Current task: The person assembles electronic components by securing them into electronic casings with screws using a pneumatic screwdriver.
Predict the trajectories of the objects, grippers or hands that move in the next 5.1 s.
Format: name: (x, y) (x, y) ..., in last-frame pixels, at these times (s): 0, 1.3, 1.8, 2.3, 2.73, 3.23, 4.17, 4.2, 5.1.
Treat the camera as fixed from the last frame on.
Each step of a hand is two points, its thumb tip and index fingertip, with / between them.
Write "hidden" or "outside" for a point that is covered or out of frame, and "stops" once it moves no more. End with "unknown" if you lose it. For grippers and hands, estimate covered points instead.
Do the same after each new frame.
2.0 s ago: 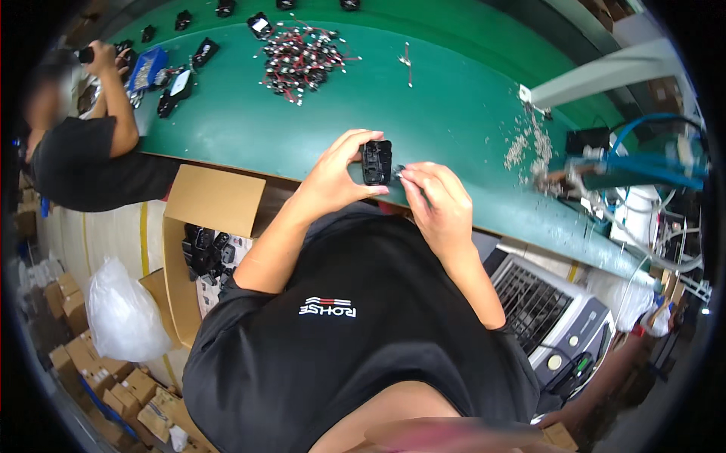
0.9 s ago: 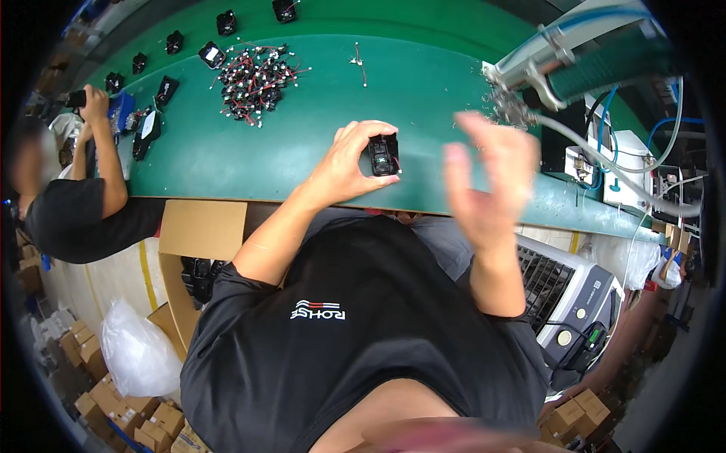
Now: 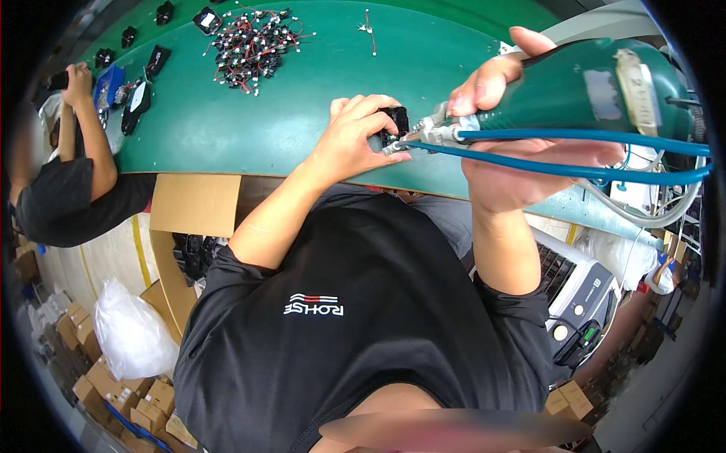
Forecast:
black plastic casing: (391, 125) (393, 129) (390, 132) (333, 80) outside outside stops
green pneumatic screwdriver: (561, 96) (544, 68) (521, 81) (691, 150) (589, 125) (612, 81) hidden hidden hidden
left hand: (401, 158)/(392, 132) (400, 157)/(402, 106) (401, 160)/(400, 104) (306, 53)/(359, 51) outside (148, 165)/(137, 148) (250, 290)/(249, 299) (247, 288)/(250, 292) (206, 260)/(197, 261)
right hand: (627, 179)/(521, 26) (612, 156)/(491, 15) (567, 133)/(457, 39) unknown

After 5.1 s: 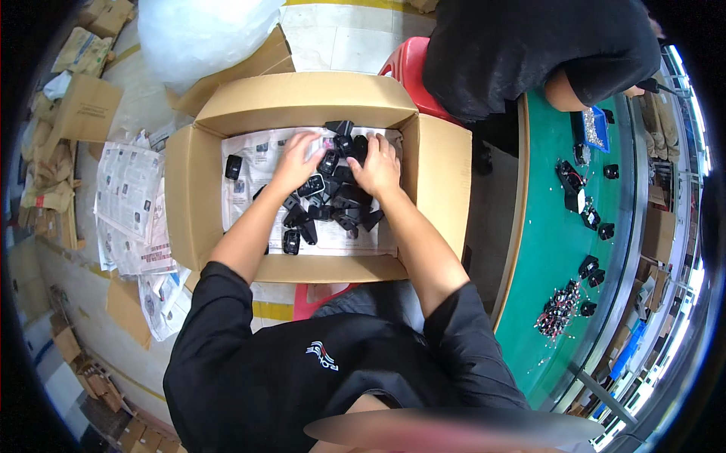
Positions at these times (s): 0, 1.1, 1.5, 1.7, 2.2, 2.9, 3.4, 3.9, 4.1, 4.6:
bunch of black plastic casings: hidden (327, 219) (317, 222) (316, 226) (315, 234) (323, 237) (323, 241) (351, 206) (508, 212) (557, 260)
left hand: (327, 151)/(322, 132) (283, 160)/(277, 147) (282, 187)/(279, 176) (291, 199)/(293, 192) (310, 206)/(312, 210) (320, 216)/(326, 216) (326, 218)/(331, 217) (340, 183)/(346, 172) (496, 206)/(498, 172) (568, 258)/(581, 238)
right hand: (350, 161)/(368, 140) (348, 210)/(365, 192) (339, 215)/(360, 211) (334, 211)/(355, 209) (318, 202)/(339, 204) (323, 216)/(345, 208) (330, 213)/(345, 209) (350, 181)/(367, 169) (506, 198)/(523, 181) (567, 253)/(585, 256)

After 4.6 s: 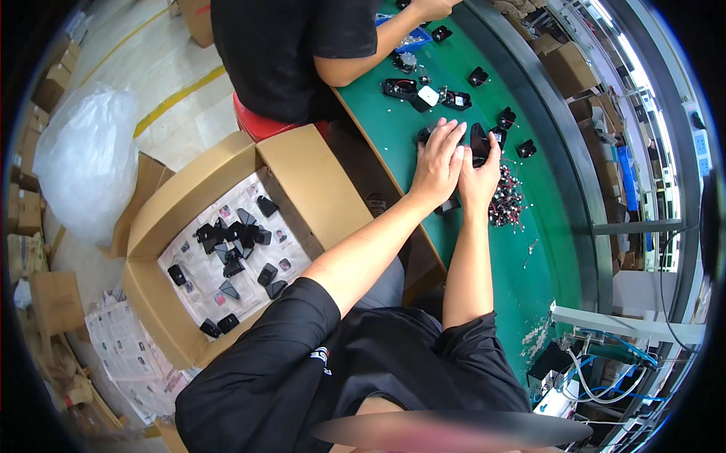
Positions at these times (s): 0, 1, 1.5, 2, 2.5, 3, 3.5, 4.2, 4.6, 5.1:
bunch of black plastic casings: hidden (239, 239) (256, 248) (254, 248) (454, 144) (446, 168) (440, 176) (444, 187) stops
black plastic casing: hidden (402, 113) (402, 113) (402, 113) (402, 113) (402, 113) (399, 108) (409, 162) (454, 263) (491, 327)
small wired circuit board: hidden hidden hidden hidden hidden hidden hidden (488, 186) (511, 228) (497, 317)
left hand: (460, 149)/(458, 123) (237, 242)/(219, 238) (240, 236)/(244, 236) (239, 236)/(245, 229) (441, 158)/(435, 120) (394, 130)/(385, 99) (394, 120)/(386, 88) (405, 164)/(375, 123) (441, 264)/(442, 242) (497, 315)/(492, 319)
right hand: (464, 146)/(486, 134) (244, 237)/(251, 200) (246, 240)/(259, 228) (246, 248)/(244, 236) (434, 152)/(448, 129) (438, 168)/(459, 156) (428, 197)/(460, 180) (481, 194)/(488, 185) (510, 237)/(512, 226) (493, 324)/(505, 312)

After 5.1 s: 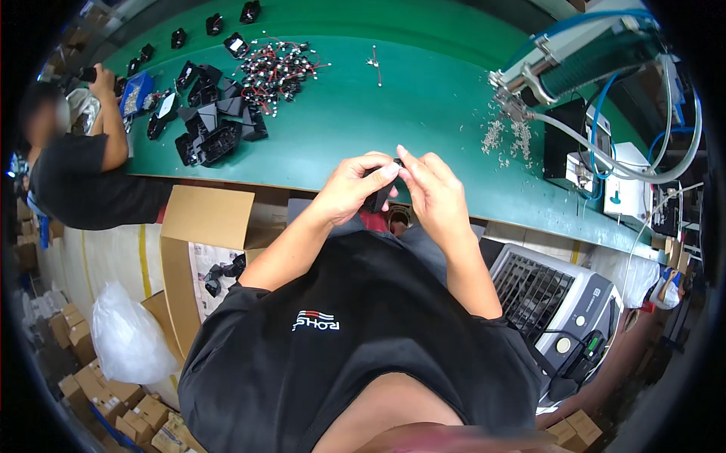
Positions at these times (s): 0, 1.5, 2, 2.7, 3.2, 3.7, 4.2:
green pneumatic screwdriver: (590, 66) (590, 66) (590, 66) (526, 82) (506, 86) (511, 85) (515, 61)
black plastic casing: (380, 187) (391, 157) (393, 126) (397, 131) stops
small wired circuit board: (398, 163) hidden (396, 133) (397, 142) stops
left hand: (391, 164)/(403, 167) (404, 177)/(398, 128) (408, 152)/(402, 106) (405, 160)/(394, 134) (405, 160)/(395, 134) (407, 159)/(397, 131) (407, 164)/(399, 113)
right hand: (403, 174)/(400, 151) (409, 164)/(390, 147) (528, 110)/(573, 96) (625, 162)/(546, 39) (567, 135)/(493, 53) (560, 134)/(475, 55) (602, 103)/(505, 22)

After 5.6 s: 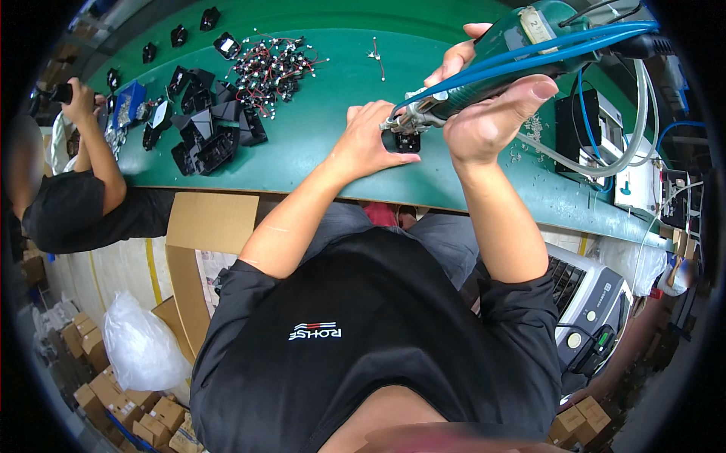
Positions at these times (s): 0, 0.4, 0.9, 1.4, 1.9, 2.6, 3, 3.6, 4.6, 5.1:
green pneumatic screwdriver: (505, 62) (508, 62) (513, 62) (510, 58) (506, 58) (590, 33) (593, 48) (610, 61) (599, 47) (599, 47)
black plastic casing: (403, 134) (404, 134) (403, 134) (404, 135) (404, 131) (408, 135) (245, 87) (315, 1) (287, 9) (287, 9)
black plastic casing: hidden hidden hidden hidden hidden hidden hidden hidden (226, 114) (283, 206)
left hand: (415, 162)/(405, 111) (415, 163)/(406, 113) (415, 163)/(407, 113) (415, 163)/(407, 112) (417, 158)/(409, 109) (422, 157)/(418, 103) (238, 58)/(293, 55) (311, 19)/outside (216, 123)/(211, 109) (252, 183)/(293, 175)
right hand: (566, 107)/(464, 27) (567, 109)/(463, 29) (564, 113)/(464, 33) (568, 111)/(463, 29) (561, 108)/(465, 28) (660, 72)/outside (658, 75)/(583, 5) (656, 80)/(608, 27) (265, 147)/(272, 131) (303, 156)/(287, 155)

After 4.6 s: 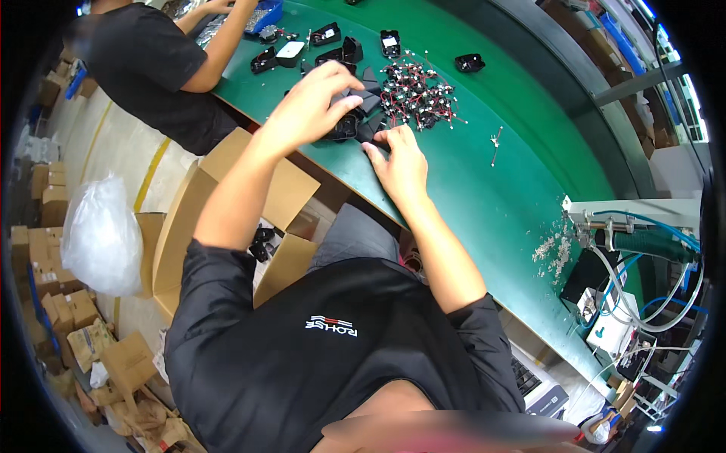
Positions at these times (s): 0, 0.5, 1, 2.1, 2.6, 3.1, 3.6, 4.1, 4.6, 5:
black plastic casing: (363, 102) (356, 210) (367, 216) (475, 212) (476, 211) (476, 211) (467, 184) (451, 208) (468, 218) (467, 216)
small wired circuit board: hidden hidden (442, 112) (484, 219) (492, 225) (495, 226) (494, 240) (490, 238) (489, 235) (478, 232)
small wired circuit board: hidden hidden hidden (485, 211) (498, 217) (490, 227) (491, 200) (484, 161) stops
left hand: (350, 102)/(353, 87) (340, 173)/(383, 192) (348, 217)/(380, 192) (474, 221)/(482, 192) (479, 220)/(484, 192) (480, 212)/(482, 194) (469, 185)/(468, 167) (448, 237)/(457, 178) (462, 246)/(477, 191) (459, 242)/(476, 194)
right hand: (367, 151)/(381, 142) (411, 185)/(403, 177) (447, 117)/(451, 114) (485, 226)/(488, 228) (498, 225)/(499, 228) (501, 228)/(501, 232) (496, 251)/(506, 246) (491, 239)/(499, 249) (494, 245)/(497, 235) (484, 243)/(485, 230)

